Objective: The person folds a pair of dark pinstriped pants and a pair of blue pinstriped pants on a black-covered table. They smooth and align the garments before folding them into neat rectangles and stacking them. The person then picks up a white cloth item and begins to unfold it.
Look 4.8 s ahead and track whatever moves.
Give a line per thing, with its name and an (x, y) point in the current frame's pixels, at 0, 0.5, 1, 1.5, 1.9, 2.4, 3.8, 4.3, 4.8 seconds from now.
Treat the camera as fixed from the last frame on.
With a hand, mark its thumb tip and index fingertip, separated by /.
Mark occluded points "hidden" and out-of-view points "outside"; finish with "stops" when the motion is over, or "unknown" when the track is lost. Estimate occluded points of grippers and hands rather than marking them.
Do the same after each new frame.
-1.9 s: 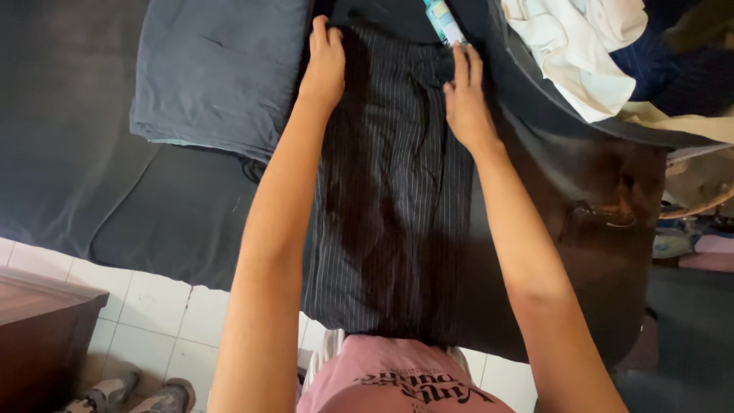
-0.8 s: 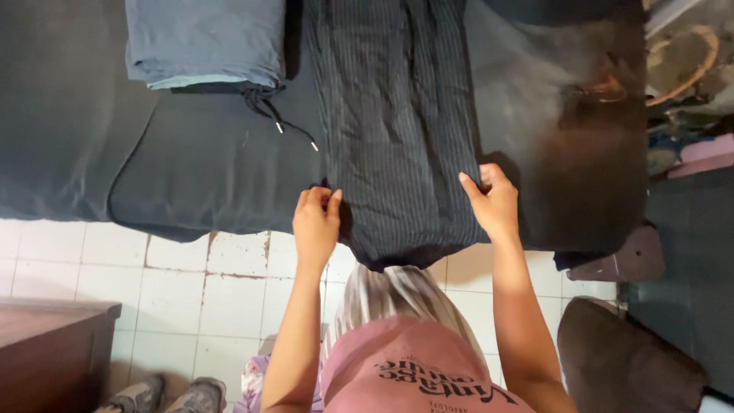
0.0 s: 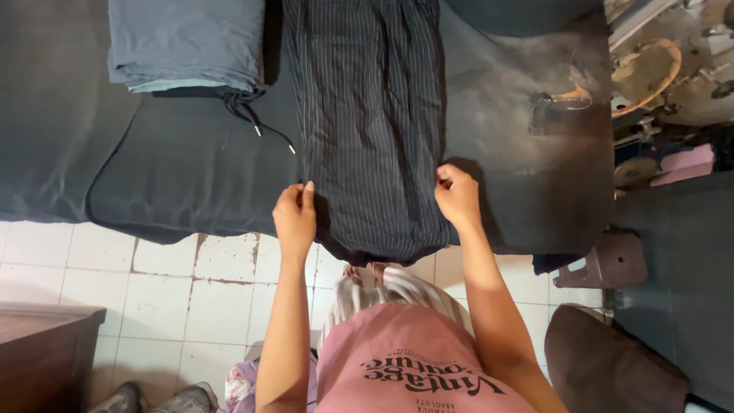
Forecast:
dark pinstriped pants: (370, 135) (378, 133) (379, 135) (377, 140) (377, 140) (378, 145) (379, 154) (386, 172) (379, 180)
left hand: (309, 184)/(305, 189) (325, 186)/(326, 196) (327, 188)/(326, 183) (307, 187)/(314, 178) (301, 176)/(299, 168) (311, 170)/(301, 175) (306, 204)/(316, 214) (322, 220)/(322, 217) (318, 245)/(321, 247)
right hand: (443, 181)/(440, 171) (443, 169)/(447, 183) (439, 180)/(437, 174) (444, 178)/(434, 171) (448, 170)/(448, 158) (443, 164)/(442, 168) (442, 197)/(448, 202) (444, 198)/(448, 203) (441, 225)/(450, 234)

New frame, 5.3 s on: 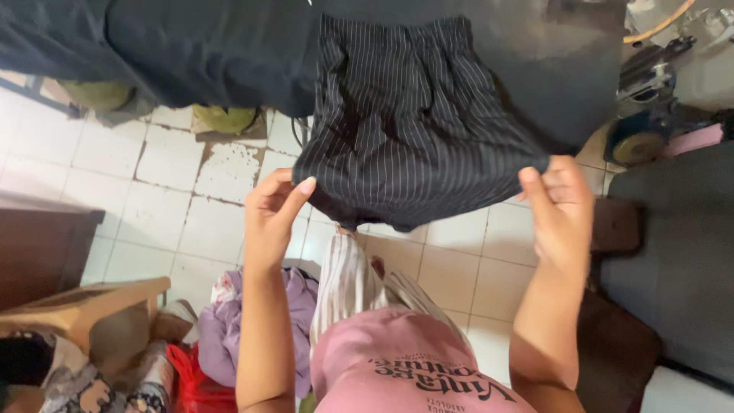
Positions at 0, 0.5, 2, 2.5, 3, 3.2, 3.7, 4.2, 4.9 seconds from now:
dark pinstriped pants: (411, 138) (408, 203) (386, 160) (386, 159) (382, 166) (383, 160) (388, 150) (410, 139) (451, 58)
left hand: (309, 185)/(311, 178) (330, 215)/(305, 164) (321, 139)/(307, 123) (319, 143)/(306, 117) (312, 140)/(306, 122) (307, 131)/(303, 117) (331, 126)/(320, 99) (340, 88)/(338, 82) outside
right hand: (527, 173)/(534, 171) (495, 206)/(539, 136) (478, 128)/(484, 113) (476, 138)/(492, 103) (487, 128)/(502, 107) (488, 133)/(496, 117) (478, 144)/(488, 122) (533, 116)/(545, 108) outside

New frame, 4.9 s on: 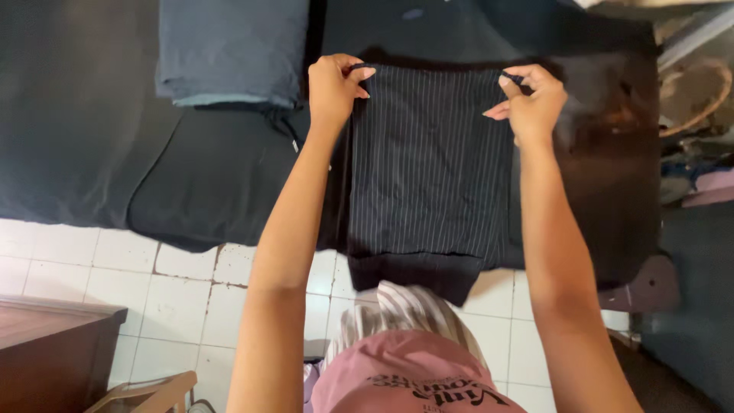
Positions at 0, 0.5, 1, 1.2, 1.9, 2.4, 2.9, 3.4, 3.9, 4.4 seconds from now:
dark pinstriped pants: (427, 172) (406, 137) (411, 117) (411, 117) (417, 154) (415, 158) (418, 157) (417, 155) (419, 166) (422, 164)
left hand: (370, 69)/(363, 64) (356, 8)/outside (330, 138)/(326, 127) (347, 166)/(339, 160) (358, 203)/(349, 206) (356, 203)/(350, 209) (353, 206)/(349, 201) (359, 200)/(354, 200) (351, 225)/(349, 223) (403, 195)/(392, 170)
right hand: (504, 76)/(504, 72) (464, 29)/(470, 5) (453, 137)/(464, 112) (475, 158)/(485, 140) (468, 204)/(483, 200) (461, 206)/(480, 203) (476, 206)/(483, 201) (466, 202)/(484, 199) (478, 224)/(486, 219) (433, 203)/(458, 167)

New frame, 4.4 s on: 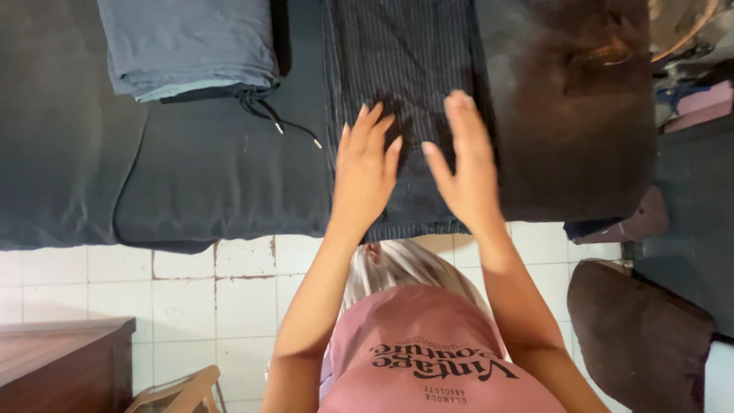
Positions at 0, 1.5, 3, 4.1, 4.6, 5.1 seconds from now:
dark pinstriped pants: (411, 115) (411, 115) (411, 169) (411, 164) (403, 132) (408, 140)
left hand: (395, 144)/(381, 119) (352, 14)/outside (326, 174)/(336, 142) (346, 169)/(321, 165) (338, 137)/(304, 115) (328, 69)/(321, 72)
right hand: (428, 147)/(449, 103) (441, 13)/outside (505, 158)/(511, 135) (466, 163)/(471, 157) (464, 119)/(488, 100) (471, 59)/(478, 53)

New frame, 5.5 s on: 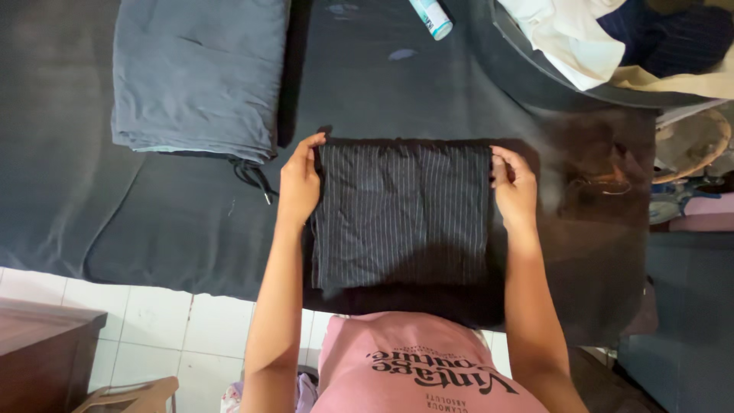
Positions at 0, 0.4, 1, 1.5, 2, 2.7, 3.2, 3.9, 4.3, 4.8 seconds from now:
left hand: (313, 149)/(321, 131) (319, 147)/(331, 134) (307, 153)/(322, 136) (307, 145)/(318, 133) (314, 151)/(325, 138) (314, 151)/(322, 136) (312, 151)/(318, 140) (310, 150)/(314, 139) (325, 148)/(314, 157) (321, 159)/(309, 154)
right hand: (494, 159)/(491, 150) (482, 163)/(485, 146) (493, 154)/(493, 143) (493, 162)/(494, 155) (466, 166)/(479, 149) (479, 169)/(477, 152) (496, 166)/(491, 159) (496, 167)/(495, 159) (478, 172)/(482, 174) (475, 188)/(501, 164)

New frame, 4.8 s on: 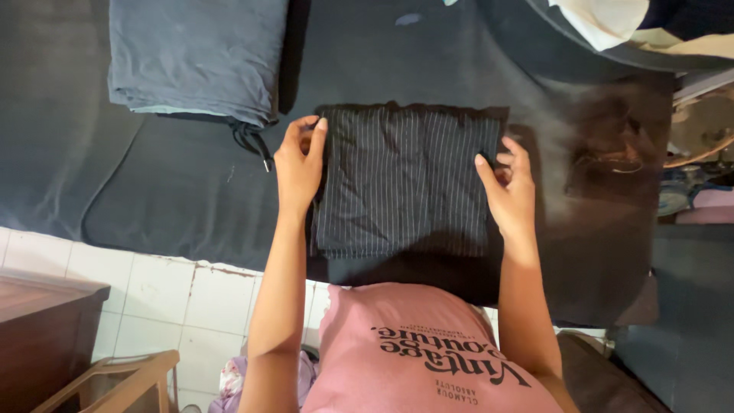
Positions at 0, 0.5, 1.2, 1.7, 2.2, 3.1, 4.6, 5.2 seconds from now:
dark pinstriped pants: (405, 182) (404, 178) (404, 178) (399, 173) (397, 171) (393, 179) (426, 182) (423, 168)
left hand: (325, 127)/(314, 122) (344, 145)/(341, 117) (336, 93)/(342, 102) (335, 107)/(335, 99) (306, 104)/(306, 86) (335, 172)/(309, 144) (392, 159)/(384, 124) (383, 132)/(364, 125)
right hand: (478, 161)/(505, 139) (449, 171)/(480, 130) (470, 113)/(484, 92) (469, 125)/(474, 114) (476, 120)/(498, 101) (423, 168)/(460, 133) (400, 211)/(421, 180) (485, 196)/(487, 191)

